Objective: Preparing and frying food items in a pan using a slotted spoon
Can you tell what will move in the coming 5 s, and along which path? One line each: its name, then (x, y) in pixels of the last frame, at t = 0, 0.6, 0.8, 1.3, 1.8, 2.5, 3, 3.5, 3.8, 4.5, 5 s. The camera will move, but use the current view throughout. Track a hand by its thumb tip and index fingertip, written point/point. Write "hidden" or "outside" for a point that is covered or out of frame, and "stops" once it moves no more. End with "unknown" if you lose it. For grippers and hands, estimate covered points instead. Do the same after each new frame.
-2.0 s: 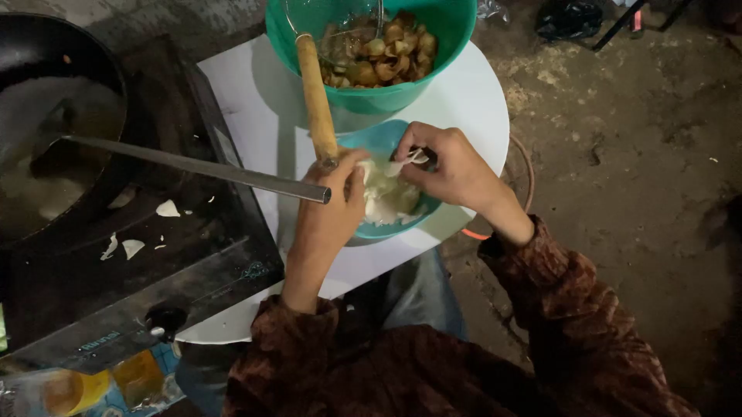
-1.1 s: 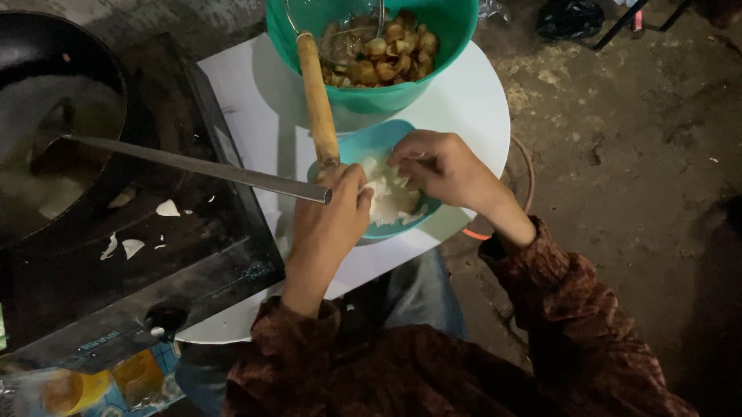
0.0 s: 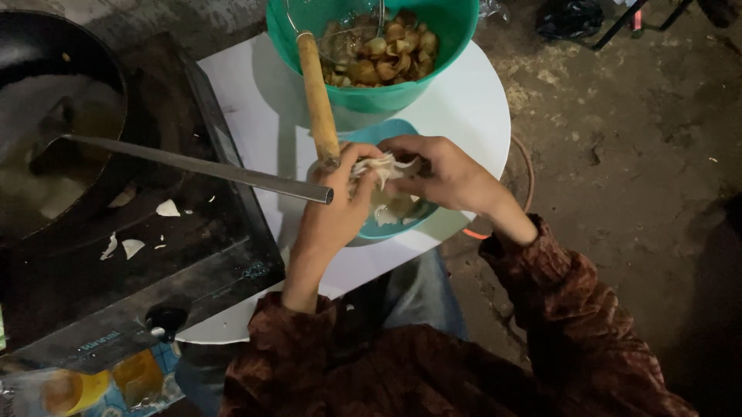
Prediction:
handful of thin white slices: (385, 167) (382, 164) (383, 165) (383, 164) (380, 166) (373, 173) (381, 199) (383, 174) (377, 179) (381, 186) (382, 167)
left hand: (372, 173)/(381, 157) (375, 170)/(376, 154) (377, 166)/(373, 158) (382, 172)/(375, 162) (382, 176)/(380, 164) (371, 178)/(369, 148) (395, 230)/(378, 154) (366, 187)/(377, 165) (354, 171)/(368, 149) (380, 188)/(380, 183) (382, 171)/(377, 163)
right hand: (380, 189)/(370, 153) (388, 180)/(383, 166) (387, 183)/(377, 167) (391, 167)/(381, 164) (387, 171)/(382, 164) (399, 213)/(389, 176) (392, 202)/(379, 173) (392, 158)/(381, 141) (405, 160)/(392, 145) (390, 187)/(389, 180) (399, 166)/(392, 159)

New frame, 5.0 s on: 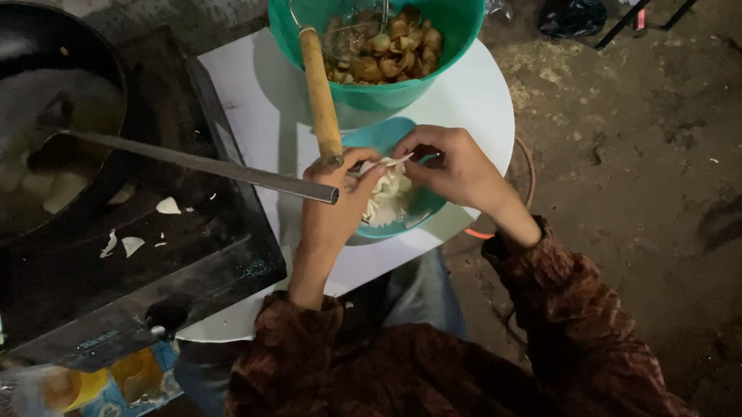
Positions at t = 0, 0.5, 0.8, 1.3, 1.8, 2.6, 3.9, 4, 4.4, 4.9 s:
handful of thin white slices: (385, 166) (386, 170) (392, 169) (375, 168) (370, 167) (354, 178) (162, 252) (158, 250) (130, 240) (116, 242)
left hand: (385, 170)/(380, 161) (387, 169)/(370, 159) (391, 167)/(379, 163) (365, 168)/(362, 161) (366, 172)/(363, 168) (343, 187)/(341, 168) (134, 253)/(116, 246) (121, 252)/(107, 249) (77, 259)/(59, 248) (62, 261)/(45, 242)
right hand: (403, 165)/(395, 157) (389, 189)/(376, 157) (390, 177)/(378, 162) (388, 169)/(374, 157) (381, 170)/(366, 165) (368, 171)/(361, 167) (151, 240)/(126, 239) (138, 242)/(122, 240) (113, 243)/(95, 231) (94, 238)/(69, 235)

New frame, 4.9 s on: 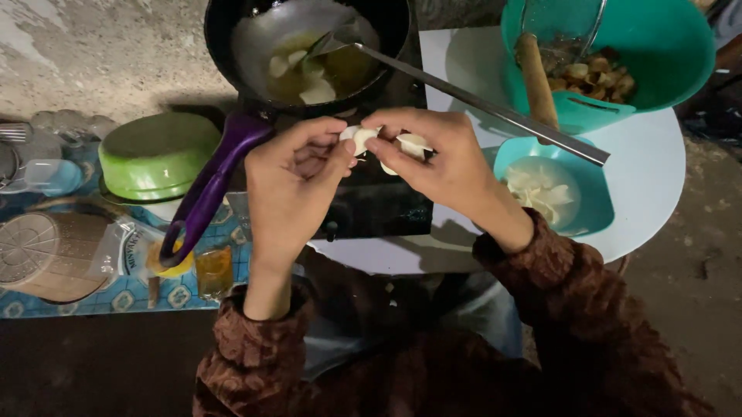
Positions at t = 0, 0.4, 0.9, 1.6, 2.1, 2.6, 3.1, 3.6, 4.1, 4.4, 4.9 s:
handful of thin white slices: (388, 145) (403, 143) (407, 145) (406, 146) (404, 154) (407, 152) (390, 149) (381, 146) (387, 141) (402, 141) (408, 141)
thin white slice: (351, 137) (338, 121) hidden hidden hidden hidden hidden hidden hidden hidden hidden
thin white slice: hidden hidden hidden hidden hidden hidden hidden hidden (369, 133) (364, 128) (325, 93)
left hand: (349, 144)/(344, 126) (327, 125)/(323, 111) (297, 89)/(295, 94) (362, 136)/(358, 136) (298, 103)/(305, 95) (296, 97)/(298, 94) (382, 151)/(361, 118) (374, 148)/(360, 124) (370, 139)/(367, 130) (360, 133)/(358, 123) (310, 99)/(323, 91)
right hand: (372, 136)/(365, 126) (366, 137)/(371, 131) (371, 141)/(374, 140) (368, 142)/(366, 136) (366, 157)/(365, 155) (368, 150)/(368, 150) (386, 123)/(375, 124) (383, 128)/(368, 122) (374, 136)/(377, 119) (371, 138)/(383, 137) (378, 137)/(384, 139)

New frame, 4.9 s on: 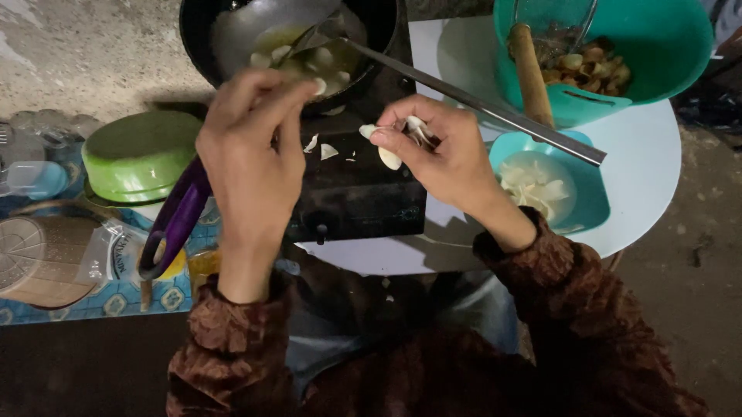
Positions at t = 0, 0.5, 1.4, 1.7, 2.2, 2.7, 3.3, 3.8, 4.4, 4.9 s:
handful of thin white slices: (406, 138) (407, 141) (399, 143) (400, 143) (401, 143) (394, 139) (403, 138) (409, 137) (410, 152) (410, 159)
thin white slice: hidden hidden (369, 134) (309, 90) hidden hidden hidden hidden hidden hidden
left hand: (302, 92)/(316, 84) (292, 79)/(289, 72) (363, 130)/(365, 126) (295, 88)/(298, 91) (290, 80)/(284, 89) (392, 166)/(376, 136) (289, 90)/(297, 77) (285, 86)/(287, 72) (405, 153)/(408, 129) (405, 155)/(411, 155)
right hand: (374, 133)/(380, 136) (375, 137)/(378, 135) (378, 137)/(374, 120) (381, 133)/(371, 119) (382, 132)/(372, 119) (386, 125)/(371, 118) (395, 119)/(385, 146) (404, 150)/(372, 133) (370, 173)/(389, 58) (351, 228)/(386, 56)

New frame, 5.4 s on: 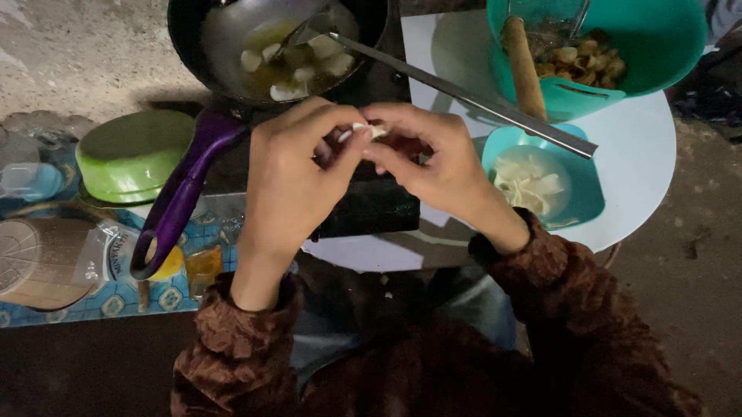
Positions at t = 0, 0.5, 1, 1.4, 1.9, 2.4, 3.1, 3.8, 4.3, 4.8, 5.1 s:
handful of thin white slices: (368, 131) (373, 121) (384, 123) (380, 123) (376, 130) (372, 135) (301, 81) (290, 76) (283, 72) (275, 51) hidden
left hand: (367, 132)/(366, 126) (355, 126)/(364, 114) (281, 77)/(275, 69) (346, 118)/(343, 92) (367, 129)/(372, 113) (370, 130)/(368, 127) (293, 79)/(287, 74) (288, 74)/(282, 62) (271, 53)/(280, 63) (280, 62)/(280, 38) (270, 65)/(266, 67)
right hand: (364, 148)/(361, 120) (368, 129)/(364, 128) (376, 132)/(369, 137) (375, 131)/(367, 148) (370, 140)/(354, 136) (376, 142)/(355, 144) (373, 148)/(367, 144) (381, 138)/(370, 135) (381, 144)/(375, 143) (387, 133)/(374, 120) (388, 137)/(372, 116)

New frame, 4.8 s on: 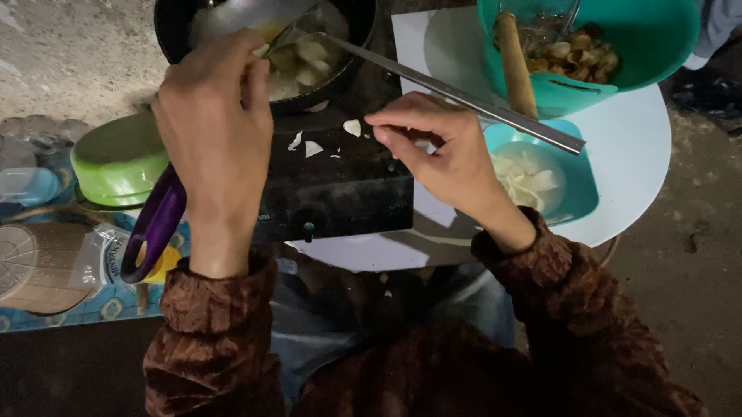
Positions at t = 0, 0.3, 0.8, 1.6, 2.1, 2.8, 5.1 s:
long metal spatula: (424, 81) (424, 81) (424, 81) (424, 81) (425, 80) (401, 90) (452, 67)
left hand: (267, 62)/(265, 38) (256, 65)/(252, 67) (224, 94)/(209, 118) (214, 166)/(178, 151) (207, 184)/(179, 148) (198, 199)/(176, 153) (198, 208)/(168, 166)
right hand: (377, 131)/(364, 118) (378, 135)/(361, 115) (370, 139)/(352, 125) (425, 138)/(421, 112) (496, 124)/(505, 96) (442, 137)/(450, 118) (500, 94)/(461, 106)

